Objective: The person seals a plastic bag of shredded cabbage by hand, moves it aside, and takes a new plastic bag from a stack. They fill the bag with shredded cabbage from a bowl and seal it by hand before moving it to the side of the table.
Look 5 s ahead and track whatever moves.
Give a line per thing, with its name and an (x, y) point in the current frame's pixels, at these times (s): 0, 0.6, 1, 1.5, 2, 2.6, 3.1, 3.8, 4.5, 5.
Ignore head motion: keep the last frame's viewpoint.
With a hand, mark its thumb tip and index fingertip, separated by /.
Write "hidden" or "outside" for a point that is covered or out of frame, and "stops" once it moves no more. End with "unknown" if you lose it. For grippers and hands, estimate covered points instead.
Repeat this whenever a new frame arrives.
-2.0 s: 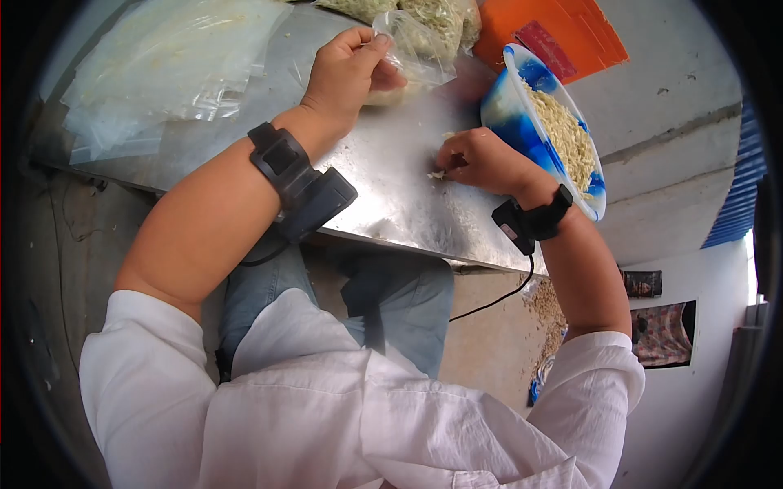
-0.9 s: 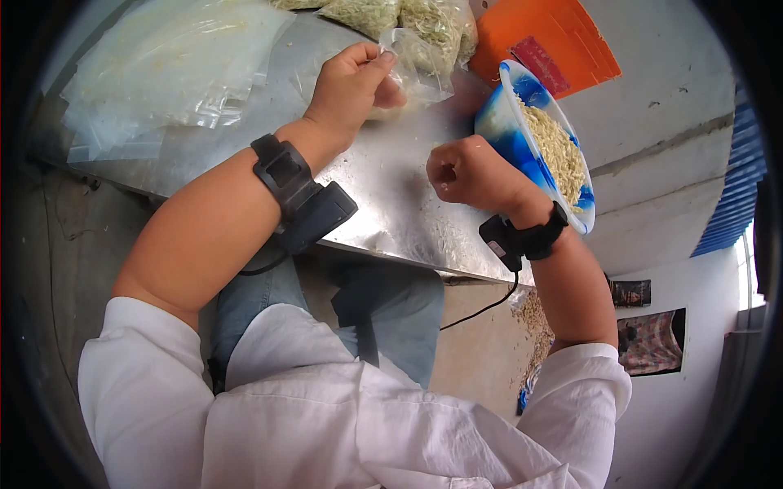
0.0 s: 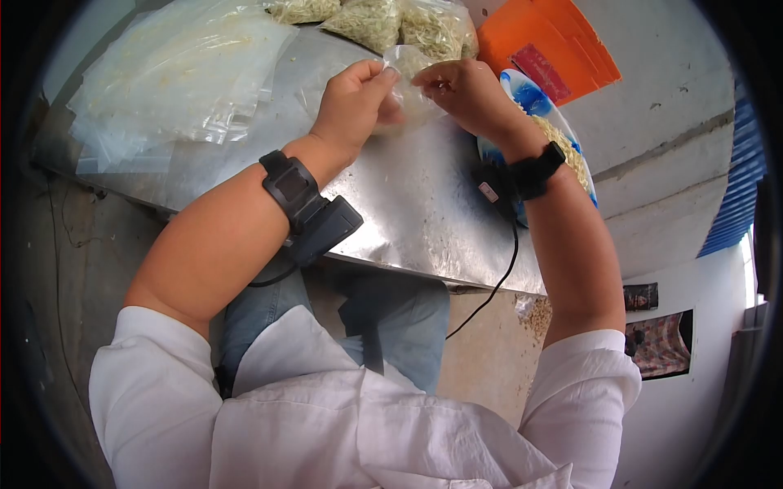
clear plastic zip bag of shredded cabbage: (410, 95) (409, 97) (408, 90) (410, 96) (407, 96) (423, 102) (428, 132) (427, 116) (422, 122) (431, 126)
left hand: (392, 70)/(399, 81) (396, 73)/(401, 83) (390, 68)/(395, 78) (392, 70)/(397, 80) (395, 72)/(399, 82) (397, 78)/(404, 85) (426, 100)/(424, 110) (410, 81)/(429, 69) (418, 79)/(404, 90) (430, 73)/(428, 91)
right hand: (424, 93)/(420, 84) (426, 99)/(422, 89) (426, 138)/(421, 131) (396, 175)/(397, 174) (428, 155)/(428, 147) (473, 77)/(466, 71) (580, 167)/(580, 151) (567, 135)/(574, 136) (544, 145)/(542, 129) (536, 136)/(528, 104)

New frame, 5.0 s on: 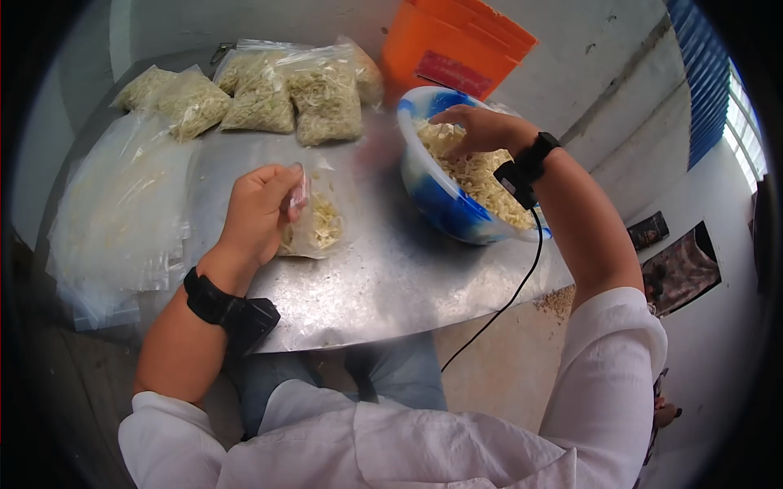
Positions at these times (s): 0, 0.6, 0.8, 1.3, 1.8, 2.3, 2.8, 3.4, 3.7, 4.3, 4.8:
clear plastic zip bag of shredded cabbage: (316, 218) (319, 217) (322, 222) (321, 225) (321, 222) (313, 218) (325, 227) (344, 243) (337, 239) (332, 242) (326, 239)
handful of shredded cabbage: hidden hidden hidden hidden (504, 182) (526, 151) (543, 139) (564, 142) (557, 131) (389, 191) (343, 202)
left hand: (295, 167)/(300, 186) (285, 166)/(295, 168) (294, 178)/(300, 175) (298, 186)/(304, 174) (310, 190)/(310, 169) (299, 181)/(303, 185) (340, 166)/(339, 171) (342, 180)/(352, 153) (326, 161)/(329, 149) (321, 160)/(323, 168) (326, 157)/(322, 165)
right hand: (451, 156)/(434, 124) (481, 195)/(467, 168) (468, 193)/(442, 160) (491, 208)/(478, 178) (516, 198)/(498, 169) (524, 171)/(516, 143) (537, 154)/(531, 128) (557, 154)/(557, 126) (557, 146)/(550, 113) (382, 217)/(359, 178) (357, 230)/(328, 191)

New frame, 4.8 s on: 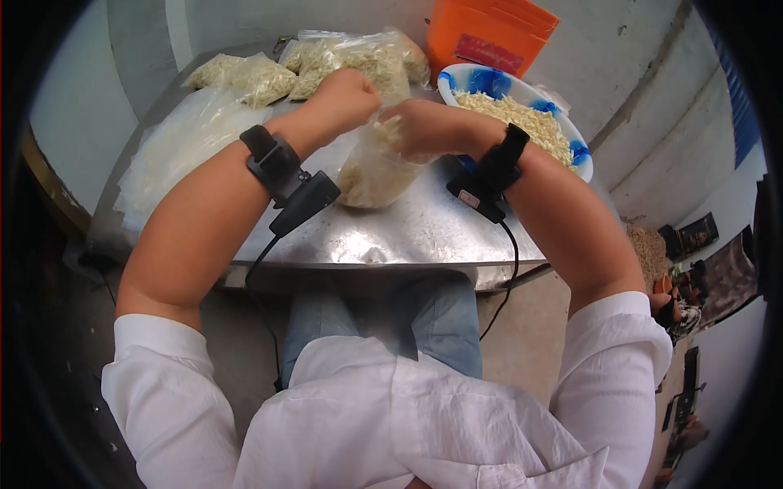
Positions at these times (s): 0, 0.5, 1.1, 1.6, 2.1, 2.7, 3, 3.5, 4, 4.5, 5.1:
clear plastic zip bag of shredded cabbage: (376, 166) (372, 157) (383, 152) (387, 156) (394, 155) (392, 159) (388, 159) (401, 172) (391, 150) (383, 143) (386, 142)
handful of shredded cabbage: hidden hidden hidden hidden hidden hidden hidden (520, 107) (553, 103) (561, 64) (447, 47)
left hand: (376, 103)/(373, 109) (370, 102)/(368, 108) (366, 107)/(370, 113) (362, 120)/(365, 124) (366, 125)/(367, 129) (363, 125)/(365, 129) (363, 123)/(364, 127) (384, 139)/(382, 147) (390, 79)/(385, 88) (381, 72)/(379, 81) (388, 71)/(384, 80)
right hand: (399, 154)/(378, 129) (406, 132)/(385, 122) (488, 75)/(483, 73) (477, 89)/(475, 85) (456, 110)/(452, 105) (492, 142)/(462, 127) (487, 138)/(463, 125) (525, 122)/(514, 100) (552, 114)/(546, 99) (561, 73)/(550, 51) (447, 56)/(430, 37)

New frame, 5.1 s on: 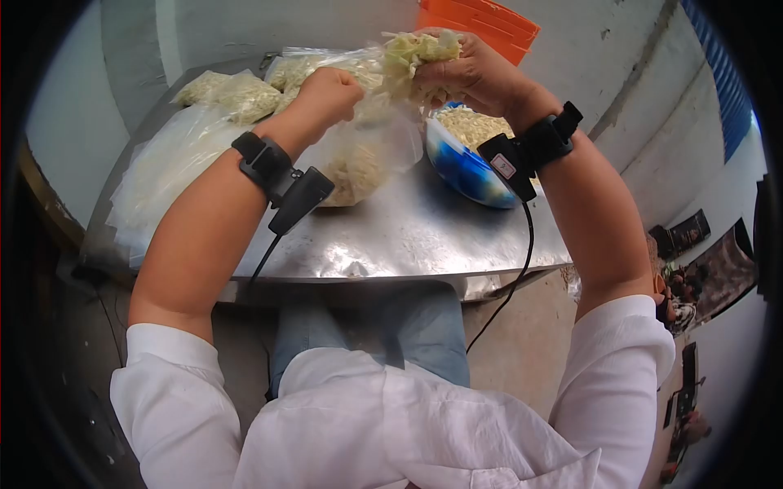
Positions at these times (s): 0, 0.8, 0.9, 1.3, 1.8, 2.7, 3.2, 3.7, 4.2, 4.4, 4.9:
clear plastic zip bag of shredded cabbage: (363, 159) (349, 162) (352, 163) (380, 177) (347, 149) stops
handful of shredded cabbage: (416, 65) (363, 145) hidden hidden hidden hidden hidden hidden hidden hidden hidden
left hand: (363, 90)/(360, 99) (366, 95)/(364, 102) (372, 96)/(370, 104) (366, 92)/(360, 100) (340, 73)/(342, 78) (308, 96)/(313, 97) (308, 99)/(318, 98) (317, 111)/(324, 106) stops
right hand: (416, 75)/(400, 56) (374, 145)/(351, 131) (377, 142)/(349, 133) (407, 126)/(384, 121) (365, 105)/(355, 101) (493, 119)/(485, 112) (523, 62)/(522, 58) (471, 125)/(467, 117) (415, 181)/(411, 184) (411, 182)/(407, 183) (474, 114)/(474, 112)

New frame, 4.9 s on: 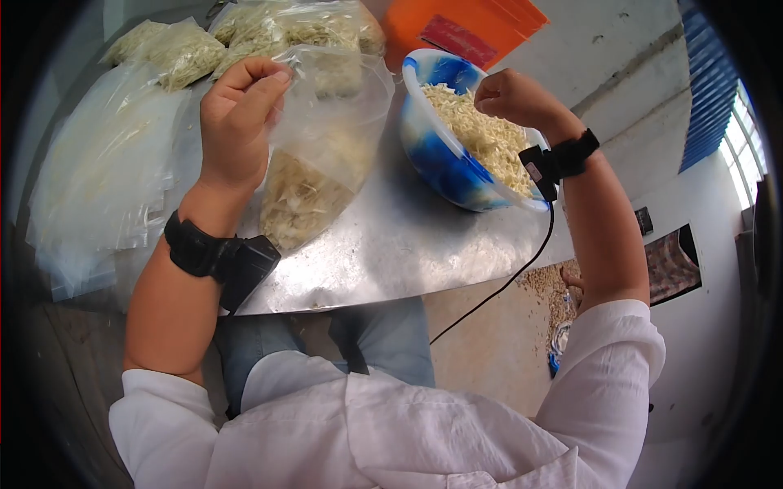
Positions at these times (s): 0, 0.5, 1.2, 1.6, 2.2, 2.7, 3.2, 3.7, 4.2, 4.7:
clear plastic zip bag of shredded cabbage: (322, 152) (326, 152) (332, 155) (333, 156) (335, 156) (341, 156) (392, 188) (388, 181) (375, 183) (370, 191)
handful of shredded cabbage: hidden hidden hidden hidden hidden (516, 170) (540, 130) (569, 67) (450, 42) (408, 108)
left hand: (278, 78)/(287, 70) (285, 83)/(289, 78) (291, 88)/(296, 81) (293, 87)/(296, 81) (295, 88)/(301, 81) (331, 46)/(329, 48) (418, 45)/(414, 49) (395, 56)/(389, 64) (381, 50)/(373, 61) (377, 56)/(374, 65)
right hand: (480, 108)/(477, 104) (450, 155)/(432, 143) (499, 179)/(481, 147) (490, 174)/(474, 163) (510, 190)/(508, 156) (522, 185)/(512, 161) (546, 140)/(539, 118) (564, 77)/(557, 43) (437, 65)/(412, 14) (416, 137)/(387, 97)

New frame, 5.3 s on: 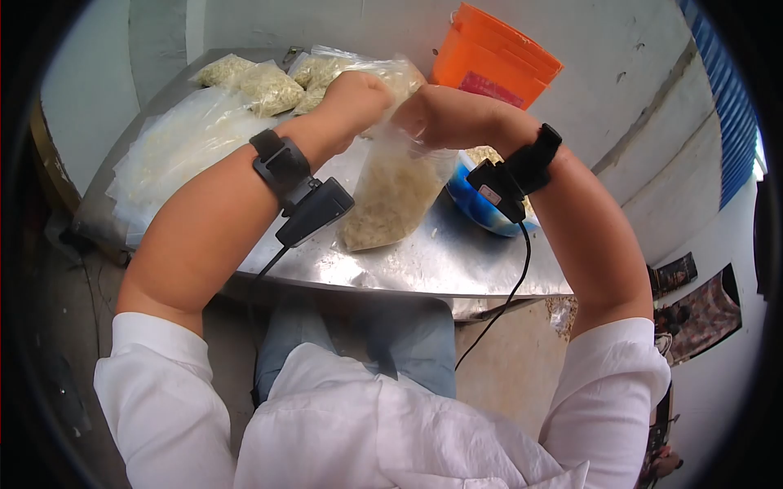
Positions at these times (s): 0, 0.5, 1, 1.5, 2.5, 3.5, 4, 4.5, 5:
clear plastic zip bag of shredded cabbage: (394, 191) (376, 173) (369, 167) (405, 170) (400, 163) (407, 162) (404, 165) (404, 167) (402, 174)
handful of shredded cabbage: hidden hidden hidden hidden hidden (543, 163) (547, 111) (460, 73) (427, 137)
left hand: (392, 97)/(391, 105) (369, 90)/(367, 94) (342, 88)/(342, 89) (392, 93)/(395, 93) (372, 100)/(376, 97) (395, 101)/(398, 103) (399, 99)/(397, 105) (402, 101)/(400, 107) (408, 107)/(407, 112)
right hand: (413, 140)/(400, 138) (388, 109)/(388, 105) (444, 222)/(441, 219) (448, 240)/(445, 237) (520, 213)/(509, 171) (549, 165)/(542, 153) (553, 109)/(547, 91) (467, 71)/(450, 49) (440, 143)/(420, 123)

